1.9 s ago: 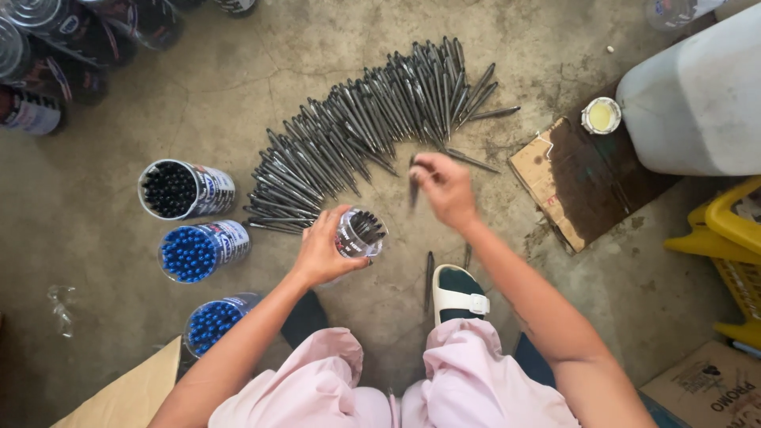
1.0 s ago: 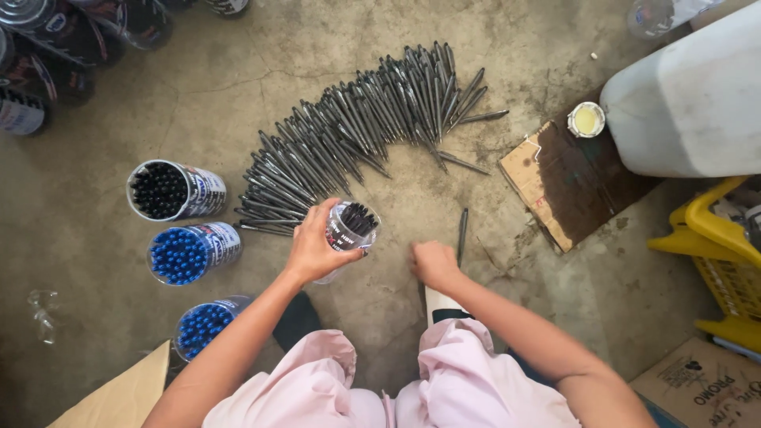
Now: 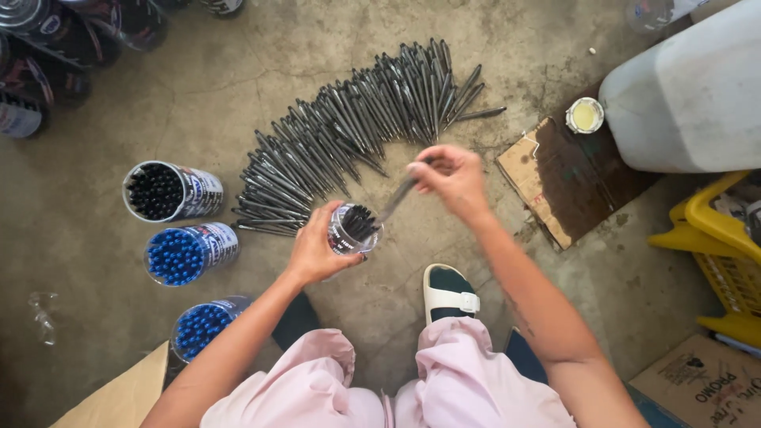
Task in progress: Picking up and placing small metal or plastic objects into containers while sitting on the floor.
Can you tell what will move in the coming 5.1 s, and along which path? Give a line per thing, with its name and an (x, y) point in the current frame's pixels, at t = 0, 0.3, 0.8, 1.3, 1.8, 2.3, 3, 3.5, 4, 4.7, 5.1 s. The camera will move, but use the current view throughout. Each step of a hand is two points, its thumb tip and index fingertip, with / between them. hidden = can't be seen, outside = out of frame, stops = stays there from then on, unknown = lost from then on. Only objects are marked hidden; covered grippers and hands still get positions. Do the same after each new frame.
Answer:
black pen: (398, 196) (368, 217) hidden hidden hidden hidden hidden hidden hidden hidden hidden
black pen: (401, 196) (365, 218) hidden hidden hidden hidden hidden hidden hidden hidden hidden
black pen: (462, 161) (462, 161) (444, 161) (416, 167) (376, 177) hidden hidden hidden hidden hidden hidden
small bunch of black pens: hidden hidden hidden hidden hidden hidden hidden (405, 195) (416, 207) (423, 220) (420, 208)
right hand: (412, 168)/(414, 162) (368, 222)/(374, 216) (452, 171)/(446, 153) (414, 140)/(414, 134) (391, 160)/(393, 154) (368, 178)/(367, 177) (379, 169)/(386, 162) (385, 181)/(398, 167) (398, 188)/(400, 174) (417, 212)/(416, 184) (414, 203)/(413, 187)

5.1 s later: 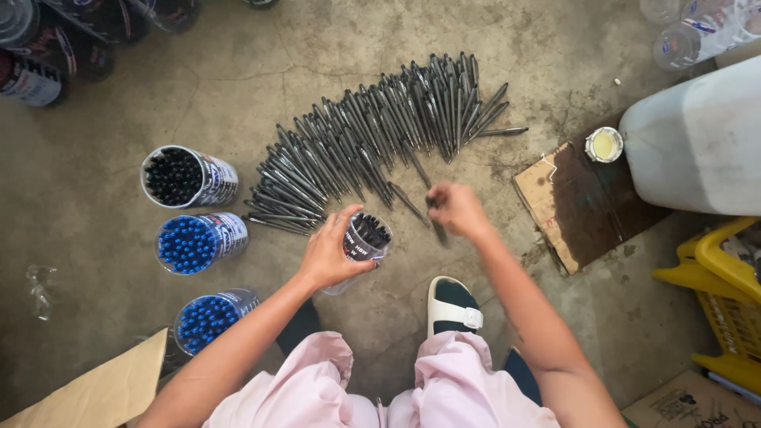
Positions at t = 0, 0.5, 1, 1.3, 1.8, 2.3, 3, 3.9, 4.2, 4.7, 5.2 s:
clear plastic pen jar with dark label: (364, 240) (363, 243) (365, 244) (364, 244) (365, 245) (364, 243) (362, 244) (354, 236) (354, 237) (346, 241) (340, 236)
small bunch of black pens: (436, 221) (375, 217) hidden hidden hidden hidden hidden hidden hidden hidden hidden
black pen: (408, 203) (408, 203) (408, 203) (408, 203) (407, 192) (387, 211) hidden hidden hidden hidden hidden
black pen: (417, 165) (417, 165) (419, 164) (411, 183) (408, 193) (384, 212) hidden hidden hidden hidden hidden
small bunch of black pens: hidden hidden hidden hidden hidden hidden (373, 159) (372, 213) hidden hidden hidden
left hand: (371, 265)/(360, 205) (372, 266)/(360, 205) (373, 267)/(360, 206) (372, 268)/(360, 208) (372, 269)/(361, 208) (372, 264)/(358, 205) (370, 266)/(356, 207) (366, 257)/(347, 198) (365, 259)/(345, 200) (357, 262)/(338, 205) (352, 258)/(328, 203)
right hand: (430, 215)/(431, 200) (381, 218)/(377, 205) (413, 167)/(415, 149) (409, 197)/(410, 167) (409, 205)/(417, 192) (389, 200)/(389, 196) (364, 160)/(370, 135) (380, 208)/(376, 191) (379, 188)/(376, 179) (358, 163)/(360, 155) (360, 144)/(367, 131)

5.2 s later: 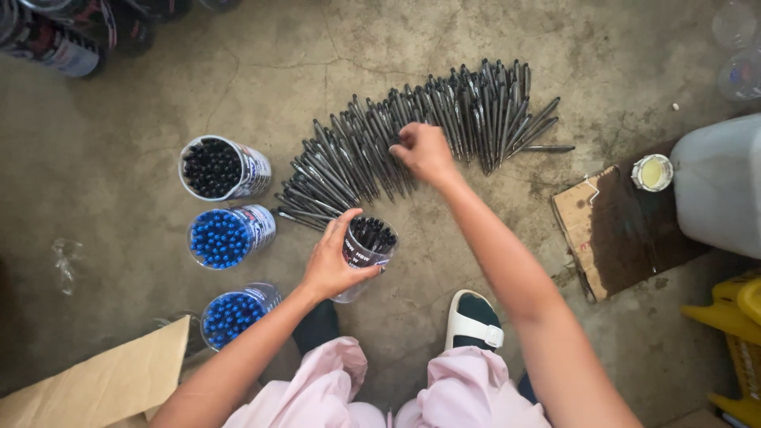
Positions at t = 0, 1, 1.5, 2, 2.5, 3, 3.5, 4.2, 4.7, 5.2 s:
clear plastic pen jar with dark label: (367, 245) (368, 252) (371, 244) (372, 254) (380, 266) (400, 252) (441, 138) (454, 192) (452, 192) (426, 156)
small bunch of black pens: hidden hidden (413, 134) (440, 150) (406, 227) (421, 235) hidden hidden hidden hidden
left hand: (377, 268)/(358, 210) (376, 275)/(362, 215) (380, 269)/(360, 209) (380, 274)/(368, 212) (390, 288)/(376, 223) (408, 287)/(405, 201) (460, 199)/outside (448, 258)/(532, 153) (442, 240)/(503, 144) (416, 194)/(452, 112)
right hand: (394, 152)/(402, 139) (419, 170)/(417, 170) (405, 142)/(418, 126) (430, 162)/(441, 151) (422, 211)/(430, 202) (415, 238)/(420, 225) (447, 233)/(499, 82) (442, 241)/(438, 199) (443, 229)/(440, 206) (441, 205)/(442, 153)

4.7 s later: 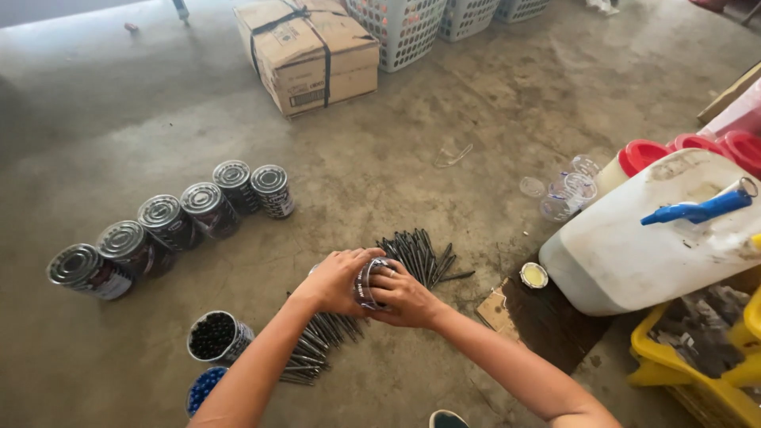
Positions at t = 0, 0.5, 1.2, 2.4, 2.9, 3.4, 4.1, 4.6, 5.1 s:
clear plastic pen jar with dark label: (366, 285) (350, 274) (341, 273) (333, 281) (338, 273) (334, 278) (345, 276) (354, 277) (351, 278)
small bunch of black pens: hidden hidden hidden hidden (377, 270) (389, 242) hidden hidden hidden
small bunch of black pens: hidden hidden hidden hidden hidden hidden hidden (425, 258) (424, 273)
left hand: (368, 316)/(381, 250) (351, 301)/(360, 248) (341, 294)/(343, 251) (344, 299)/(337, 254) (349, 291)/(339, 248) (343, 295)/(339, 250) (358, 294)/(350, 247) (362, 294)/(355, 250) (361, 295)/(355, 251)
right hand: (371, 315)/(363, 298) (368, 302)/(358, 269) (384, 291)/(391, 281) (366, 257)/(358, 256) (374, 279)/(380, 264) (404, 222)/(405, 217) (395, 240)/(393, 243) (420, 257)/(426, 246) (414, 277)/(425, 261)

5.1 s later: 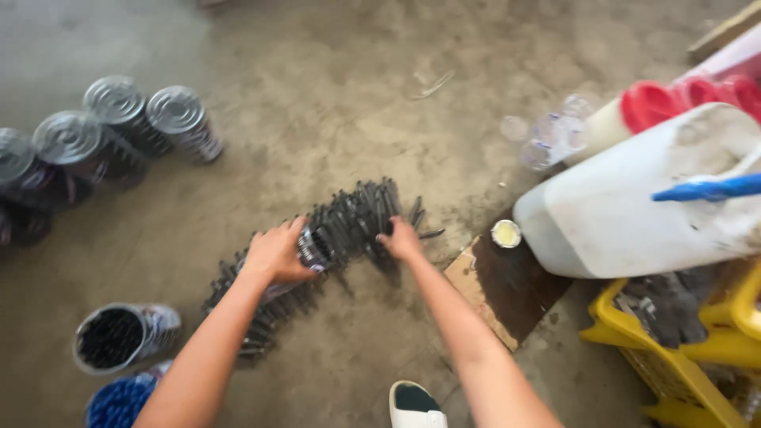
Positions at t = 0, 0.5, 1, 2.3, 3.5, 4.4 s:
clear plastic pen jar with dark label: (302, 254) (300, 256) (296, 252) (317, 238) (316, 233) (310, 227)
small bunch of black pens: (390, 232) (390, 228) (404, 173) (336, 225) hidden hidden
small bunch of black pens: hidden hidden hidden (413, 227) (413, 210) (356, 183)
left hand: (314, 275)/(306, 219) (306, 281)/(298, 223) (306, 278)/(297, 220) (326, 266)/(316, 202) (325, 255)/(314, 199) (323, 252)/(305, 189)
right hand: (379, 236)/(392, 218) (385, 231)/(388, 221) (397, 176)/(401, 163) (331, 221)/(332, 210) (407, 214)/(421, 201) (363, 174)/(359, 170)

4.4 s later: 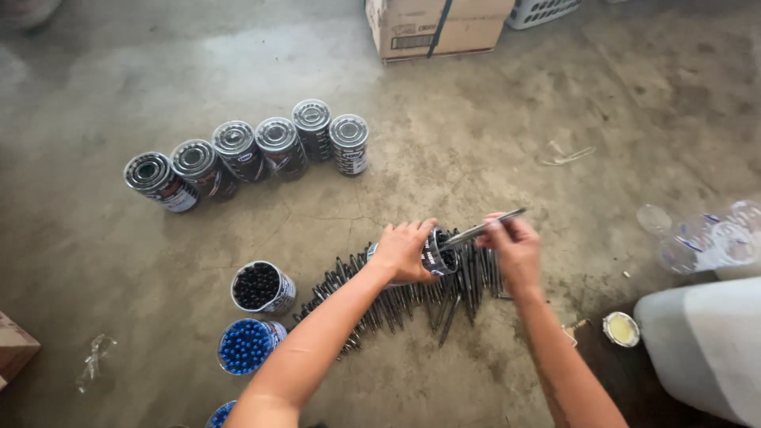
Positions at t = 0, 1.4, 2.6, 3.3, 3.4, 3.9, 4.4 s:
clear plastic pen jar with dark label: (428, 254) (430, 263) (427, 265) (439, 268) (437, 269) (441, 266) (411, 267)
black pen: hidden (523, 296) (514, 236) (485, 237) (492, 236) hidden hidden
left hand: (432, 281)/(434, 220) (430, 286)/(435, 235) (431, 292)/(435, 238) (442, 296)/(441, 234) (441, 295)/(439, 236) (446, 295)/(444, 231) (416, 291)/(415, 234)
right hand: (491, 222)/(488, 218) (520, 291)/(526, 290) (501, 241)/(509, 240) (467, 243)/(468, 240) (475, 238)/(475, 236) (473, 240)/(471, 231) (475, 250)/(475, 246)

